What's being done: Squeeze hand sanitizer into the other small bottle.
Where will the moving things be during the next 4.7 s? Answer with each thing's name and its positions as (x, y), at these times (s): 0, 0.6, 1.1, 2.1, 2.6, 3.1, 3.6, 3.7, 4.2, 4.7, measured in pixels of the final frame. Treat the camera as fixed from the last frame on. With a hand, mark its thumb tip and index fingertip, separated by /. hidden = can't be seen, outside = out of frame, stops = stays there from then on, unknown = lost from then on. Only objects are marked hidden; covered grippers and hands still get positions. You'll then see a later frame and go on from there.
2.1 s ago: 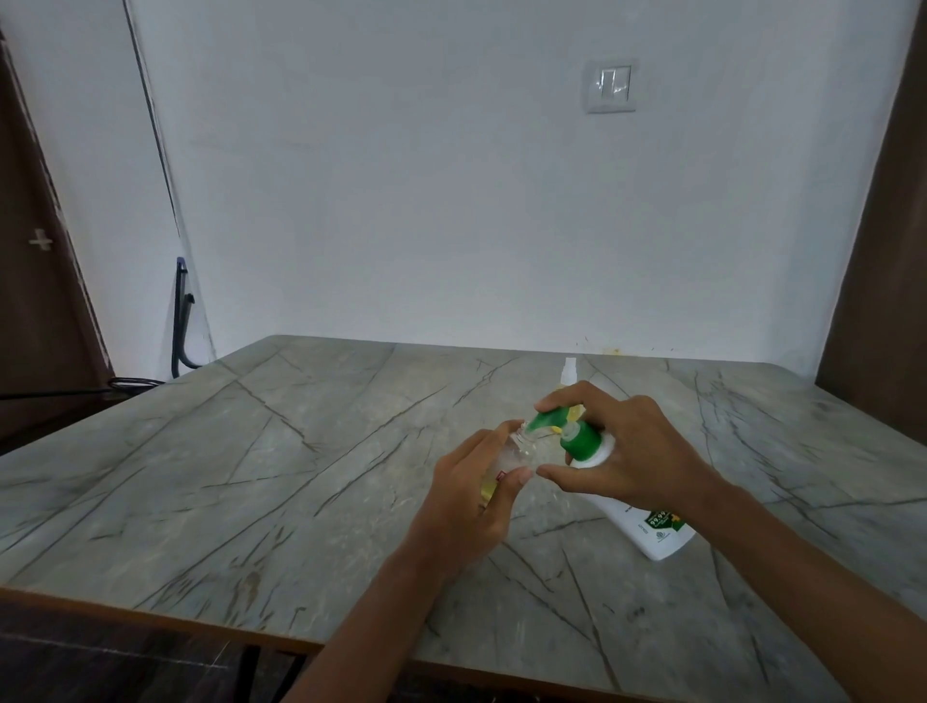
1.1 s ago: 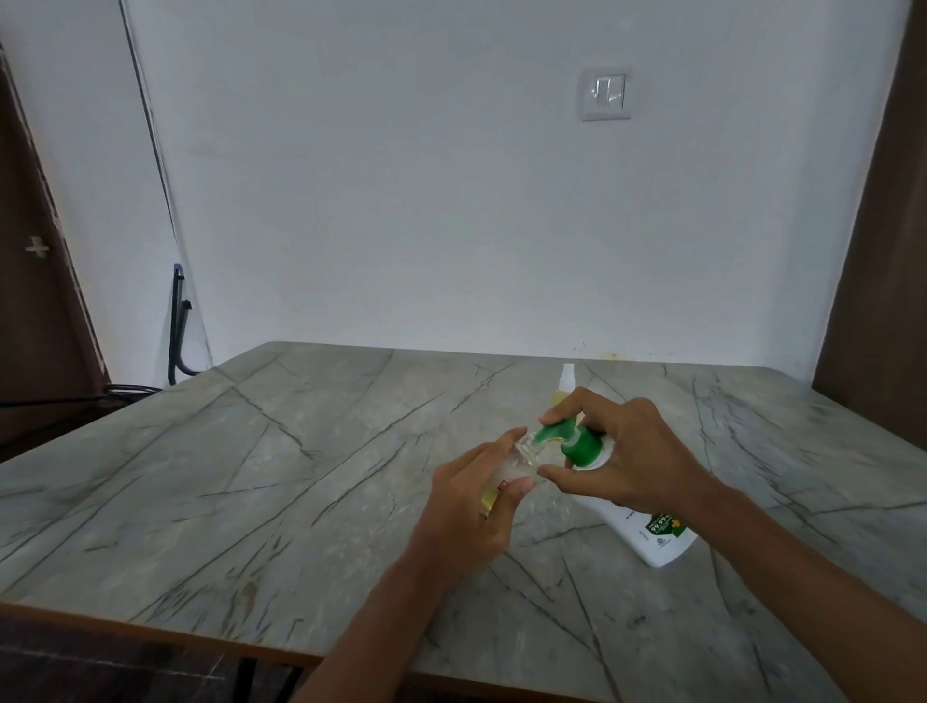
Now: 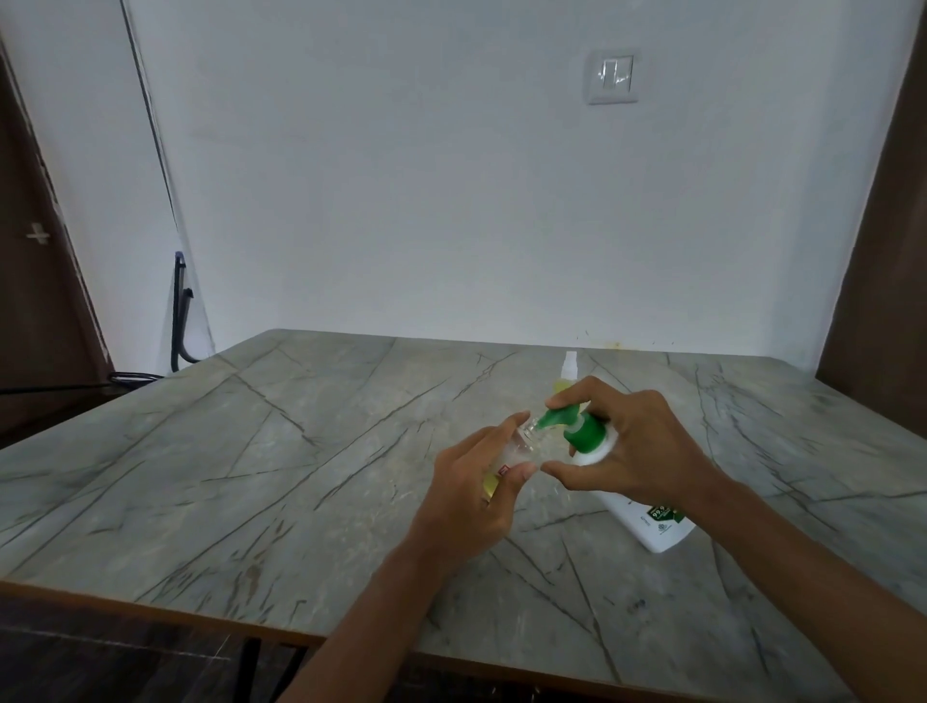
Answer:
right hand: (546, 472)/(549, 406) (541, 476)/(540, 400) (542, 475)/(539, 394) (541, 465)/(540, 396) (541, 458)/(547, 404) (538, 459)/(539, 398) (540, 455)/(535, 393) (541, 453)/(533, 388) (539, 458)/(544, 408) (540, 464)/(536, 392)

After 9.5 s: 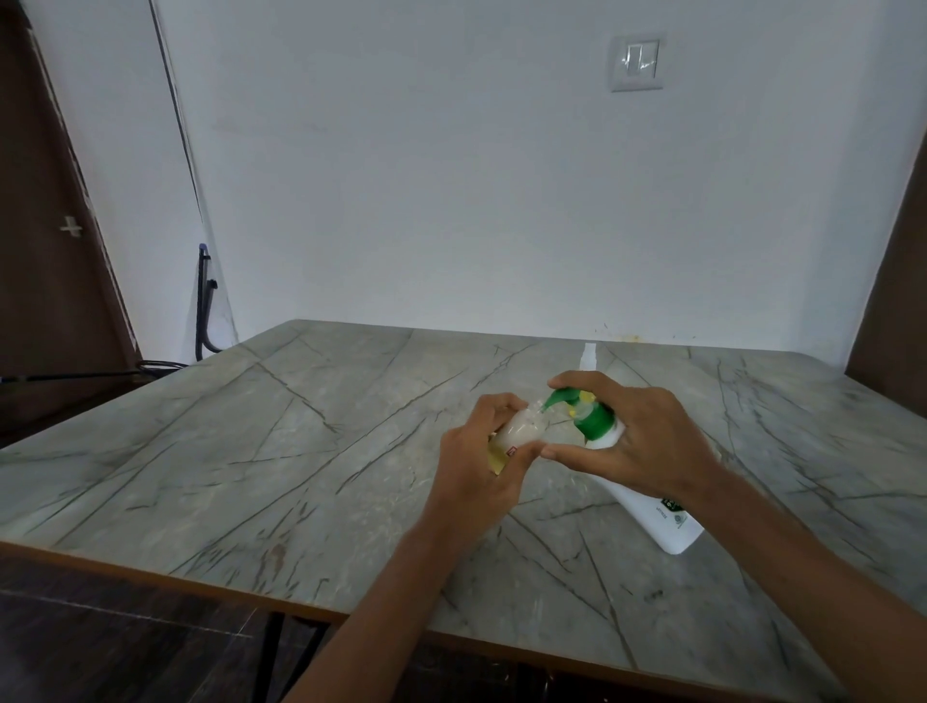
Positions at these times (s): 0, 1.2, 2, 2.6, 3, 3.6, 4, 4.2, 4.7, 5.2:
left hand: (545, 443)/(522, 401) (551, 435)/(528, 398) (552, 433)/(530, 402) (547, 435)/(530, 405) (547, 431)/(530, 405) (547, 433)/(531, 405) (553, 438)/(536, 410) (554, 440)/(537, 412) (552, 433)/(531, 407) (545, 432)/(531, 406)
right hand: (551, 452)/(556, 381) (552, 434)/(557, 380) (555, 433)/(554, 379) (557, 417)/(556, 381) (556, 411)/(557, 378) (566, 408)/(552, 372) (560, 400)/(564, 391) (563, 400)/(565, 393) (572, 392)/(554, 376) (581, 394)/(554, 369)

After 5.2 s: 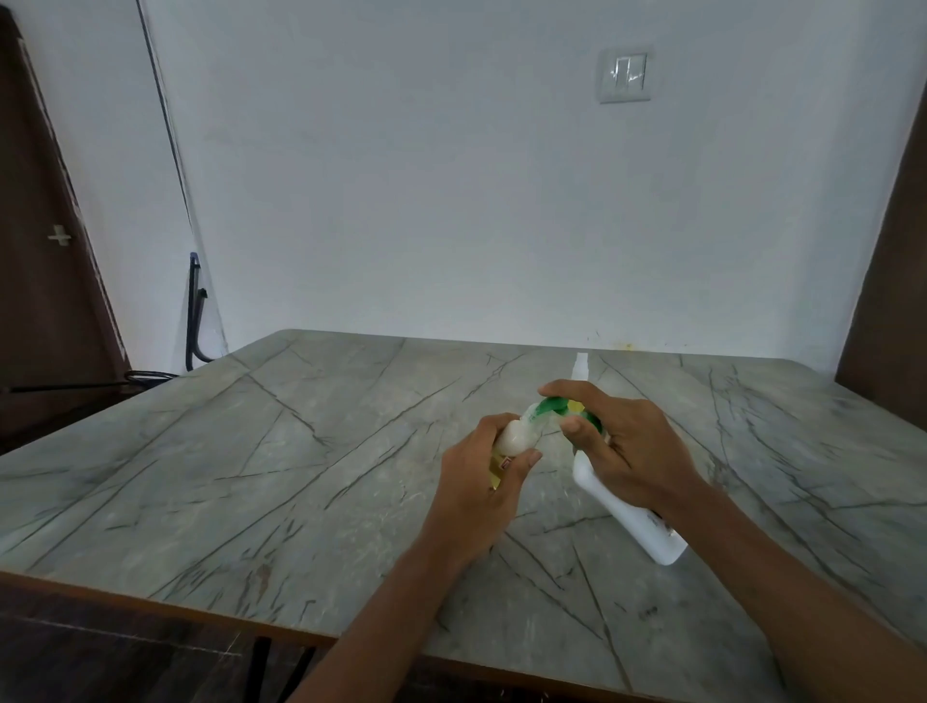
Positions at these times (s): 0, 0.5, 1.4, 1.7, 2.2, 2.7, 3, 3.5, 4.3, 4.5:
right hand: (572, 407)/(545, 381) (562, 397)/(558, 405) (563, 397)/(556, 396) (566, 402)/(550, 384) (551, 410)/(552, 395) (568, 398)/(551, 379) (564, 393)/(556, 394) (568, 396)/(547, 381) stops

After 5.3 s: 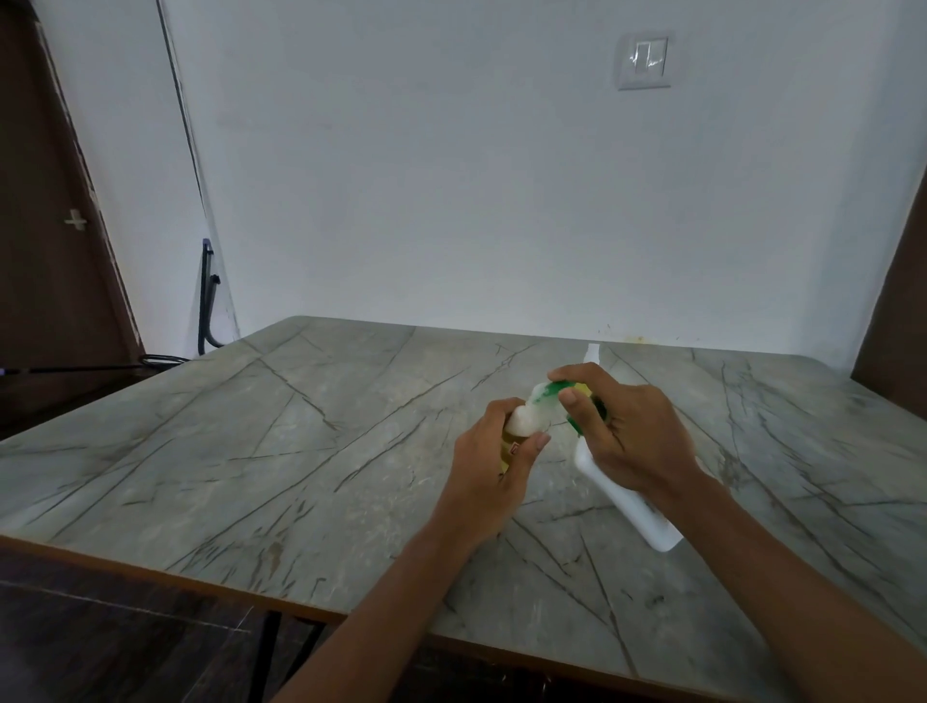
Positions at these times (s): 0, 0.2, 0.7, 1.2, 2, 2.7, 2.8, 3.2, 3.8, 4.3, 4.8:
right hand: (575, 384)/(556, 373) (572, 379)/(567, 388) (576, 382)/(558, 371) (575, 384)/(557, 371) (577, 381)/(558, 371) (575, 379)/(559, 377) (578, 384)/(558, 369) (572, 376)/(562, 382) (568, 378)/(557, 374) (572, 381)/(558, 368) (568, 373)/(570, 390)

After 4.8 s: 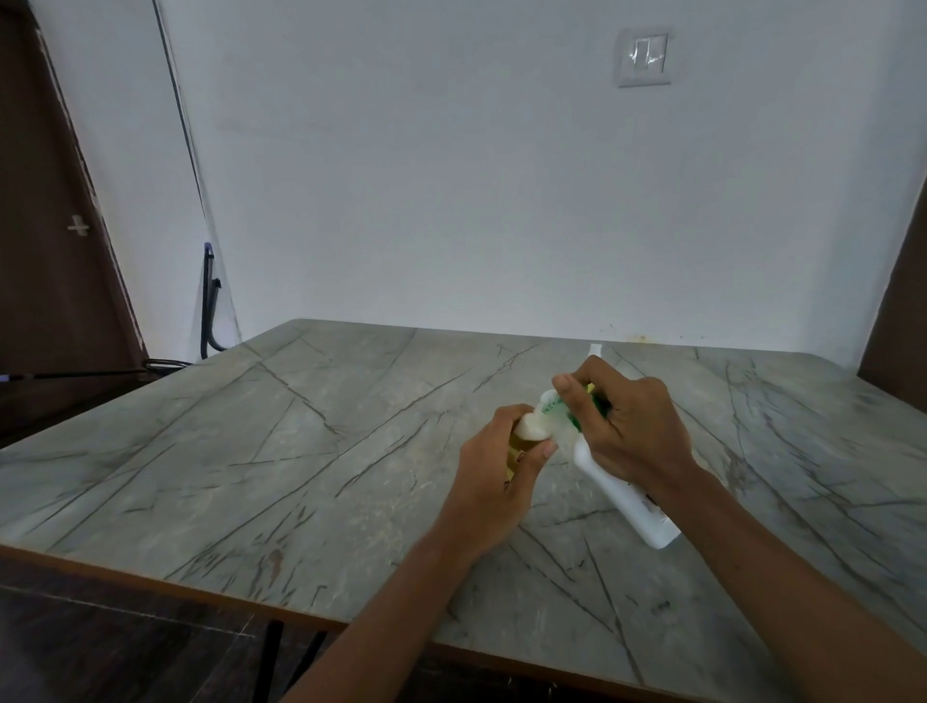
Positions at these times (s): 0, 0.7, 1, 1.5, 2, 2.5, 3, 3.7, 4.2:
left hand: (555, 438)/(543, 412) (545, 431)/(533, 404) (543, 426)/(524, 398) (541, 427)/(525, 397) (544, 435)/(530, 407) (547, 435)/(531, 409) (541, 430)/(526, 402) (542, 430)/(528, 403) (547, 436)/(533, 408)
right hand: (570, 375)/(572, 392) (568, 378)/(563, 382) (570, 378)/(558, 370) (566, 380)/(559, 374) (558, 379)/(564, 387) (561, 375)/(567, 390) (570, 383)/(557, 369) (569, 385)/(560, 370) (567, 372)/(572, 392)

